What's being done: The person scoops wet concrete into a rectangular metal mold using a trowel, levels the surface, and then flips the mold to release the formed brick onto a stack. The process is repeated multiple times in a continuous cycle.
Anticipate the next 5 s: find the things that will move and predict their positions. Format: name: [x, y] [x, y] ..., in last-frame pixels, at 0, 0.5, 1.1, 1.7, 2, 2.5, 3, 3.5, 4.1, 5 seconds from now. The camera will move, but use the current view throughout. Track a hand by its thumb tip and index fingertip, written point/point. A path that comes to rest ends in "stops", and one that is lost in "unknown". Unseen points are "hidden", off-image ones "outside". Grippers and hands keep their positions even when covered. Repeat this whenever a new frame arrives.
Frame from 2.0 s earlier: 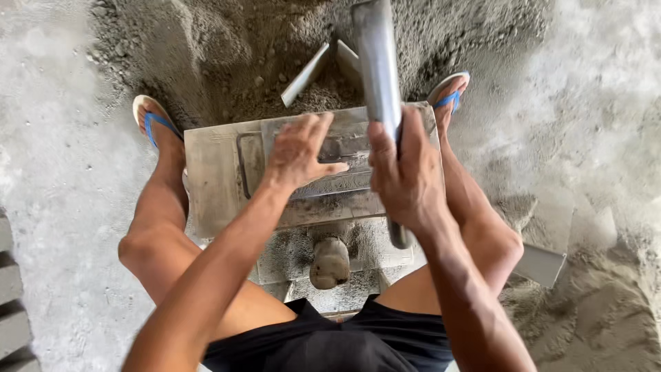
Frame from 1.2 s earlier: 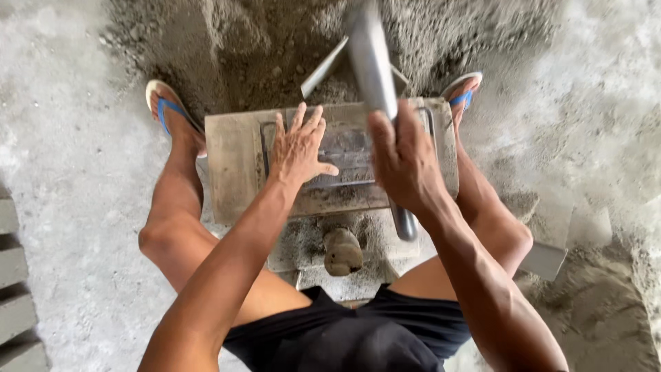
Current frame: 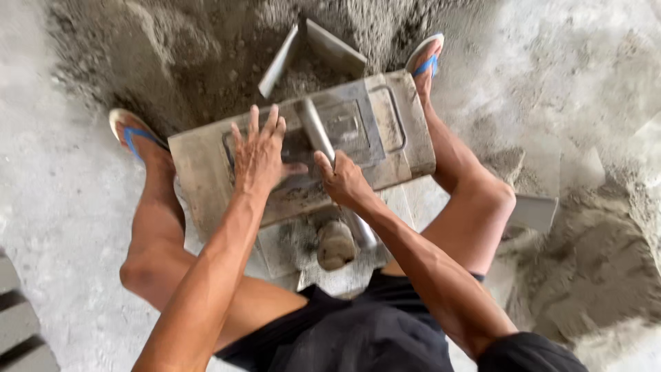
steel pipe: [336, 170] [335, 151] [360, 161] [390, 88] [373, 84] stops
rectangular metal mold with handles: [315, 143] [315, 143] [315, 143] [315, 143] [317, 139] [332, 179] [312, 139] [348, 261] [339, 231] [333, 226]
metal press lid with handle: [315, 139] [315, 140] [317, 137] [318, 140] [318, 140] [333, 181] [311, 141] [349, 270] [358, 287] [342, 260]
left hand: [310, 176]/[282, 126] [314, 173]/[283, 129] [315, 166]/[283, 126] [215, 114]/[249, 142] [204, 106]/[239, 132] [254, 197]/[258, 216] [250, 90]/[238, 110] [268, 249]/[270, 270] [283, 237]/[283, 235] [376, 284]/[361, 253]
right hand: [317, 158]/[329, 177] [318, 153]/[321, 167] [344, 149]/[342, 165] [401, 119]/[417, 112] [407, 98]/[405, 93] [367, 103]/[362, 108] [395, 126]/[387, 122] [424, 210]/[417, 212] [393, 202]/[389, 206] [399, 273]/[390, 257]

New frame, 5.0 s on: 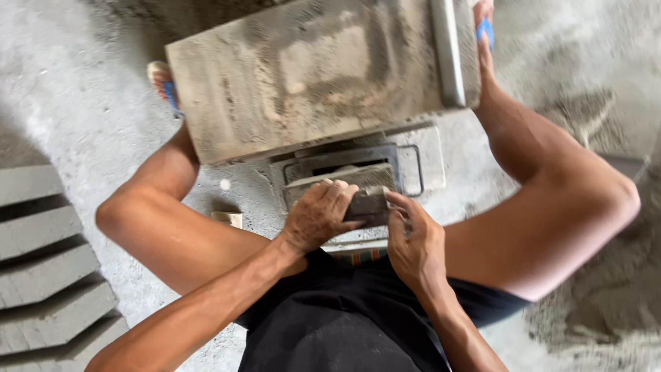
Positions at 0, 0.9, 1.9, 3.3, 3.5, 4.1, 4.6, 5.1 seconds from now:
metal press lid with handle: [346, 204] [205, 102] [198, 95] stops
formed concrete brick: [341, 184] [341, 184] [332, 192] hidden hidden outside outside outside
left hand: [371, 230]/[358, 191] [189, 76]/[166, 87] [258, 169]/[295, 175] unknown
right hand: [394, 217]/[387, 197] [216, 32]/[198, 6] [390, 150]/[372, 159] unknown

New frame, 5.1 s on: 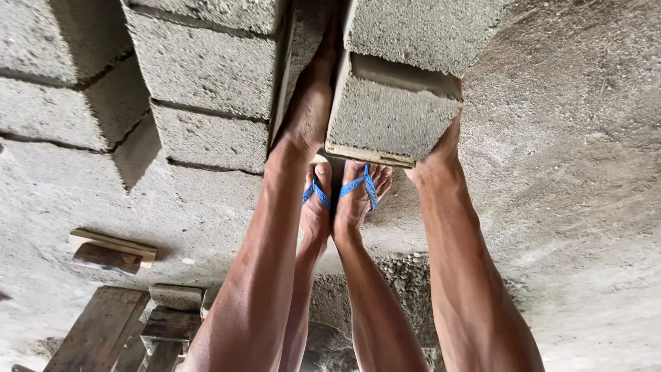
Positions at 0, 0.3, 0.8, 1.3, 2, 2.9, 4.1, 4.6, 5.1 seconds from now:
formed concrete brick: [395, 112] [386, 107] [384, 100] [384, 100] hidden hidden hidden hidden hidden
black rectangular base plate: [370, 157] [363, 151] [373, 140] outside hidden outside outside outside outside
left hand: [332, 33]/outside [323, 24]/outside [305, 79]/[311, 58] unknown
right hand: [449, 84]/[410, 93] [442, 88]/[408, 86] [426, 117]/[397, 100] outside unknown

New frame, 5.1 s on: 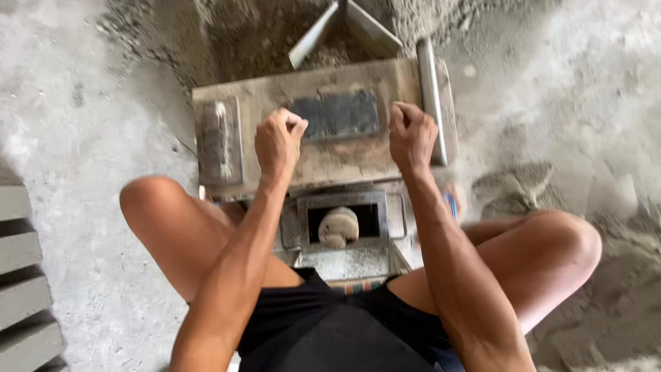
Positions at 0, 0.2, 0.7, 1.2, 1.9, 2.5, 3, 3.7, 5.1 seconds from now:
rectangular metal mold with handles: [343, 222] [343, 222] [342, 218] [345, 230] [332, 105] [339, 82] stops
flat metal scraper: [314, 35] [314, 35] [314, 35] [314, 35] [314, 35] [316, 33] outside outside [279, 19]
flat metal scraper: [372, 30] [372, 30] [372, 30] [372, 30] [372, 30] [368, 23] outside outside [369, 6]
left hand: [304, 127]/[299, 131] [308, 136]/[309, 143] [285, 228]/[278, 228] [286, 231]/[288, 236] [237, 97]/[249, 109] [311, 27]/[298, 31] outside outside [275, 18]/[273, 23]
right hand: [390, 112]/[391, 130] [403, 140]/[399, 159] [402, 213]/[403, 203] [402, 208]/[402, 217] [414, 72]/[403, 75] [376, 15]/[380, 10] outside outside outside/[383, 4]

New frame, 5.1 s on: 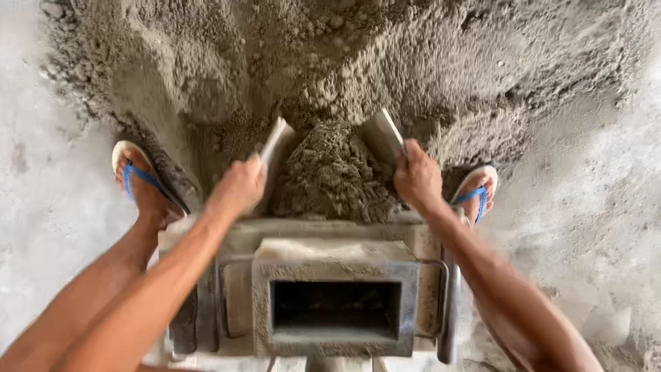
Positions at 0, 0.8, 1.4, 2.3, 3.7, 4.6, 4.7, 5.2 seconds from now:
flat metal scraper: [272, 155] [270, 157] [279, 246] [334, 270] [213, 268] [292, 258] [308, 256] [295, 236]
flat metal scraper: [384, 139] [409, 145] [416, 264] [354, 347] [335, 219] [410, 289] [376, 368] [403, 252]
left hand: [264, 179]/[262, 175] [271, 199]/[273, 192] [267, 305]/[264, 280] [282, 319]/[298, 301] [197, 323]/[184, 289] outside/[275, 338] [266, 366]/[278, 328] [263, 347]/[273, 311]
right hand: [402, 161]/[401, 165] [410, 181]/[396, 180] [430, 330]/[410, 335] outside [330, 250]/[340, 241] outside outside [439, 354]/[423, 343]

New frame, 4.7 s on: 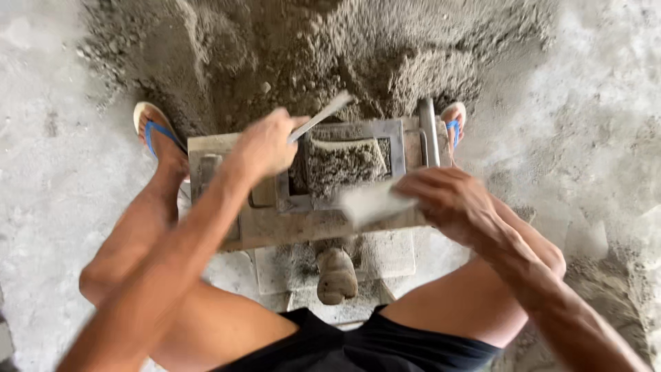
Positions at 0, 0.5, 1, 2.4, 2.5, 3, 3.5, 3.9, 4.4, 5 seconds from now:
steel pipe: [430, 147] [430, 147] [430, 147] [430, 147] [430, 147] [430, 147] [430, 147] [430, 147] [430, 147] [439, 157]
flat metal scraper: [315, 119] [303, 113] [309, 145] [260, 74] stops
flat metal scraper: [377, 203] [388, 124] [363, 139] [351, 58] stops
wooden press block with handle: hidden hidden hidden [223, 272] [223, 272] [212, 301] [205, 318] [192, 307] [210, 188] [340, 167]
left hand: [293, 159]/[299, 142] [288, 156]/[293, 135] [323, 189]/[305, 167] [252, 101]/[256, 123] [252, 140]/[261, 154] [135, 186]/[139, 181] [209, 318]/[182, 316] [182, 320]/[160, 315] [227, 207]/[202, 159] [404, 182]/[385, 148]
right hand: [414, 200]/[395, 194] [420, 152]/[408, 149] [382, 177]/[372, 161] [418, 93]/[425, 86] [431, 131]/[429, 134] [426, 117]/[421, 130] [82, 281]/[81, 277] [87, 307]/[68, 306] [428, 132]/[429, 121] [433, 148]/[446, 142]

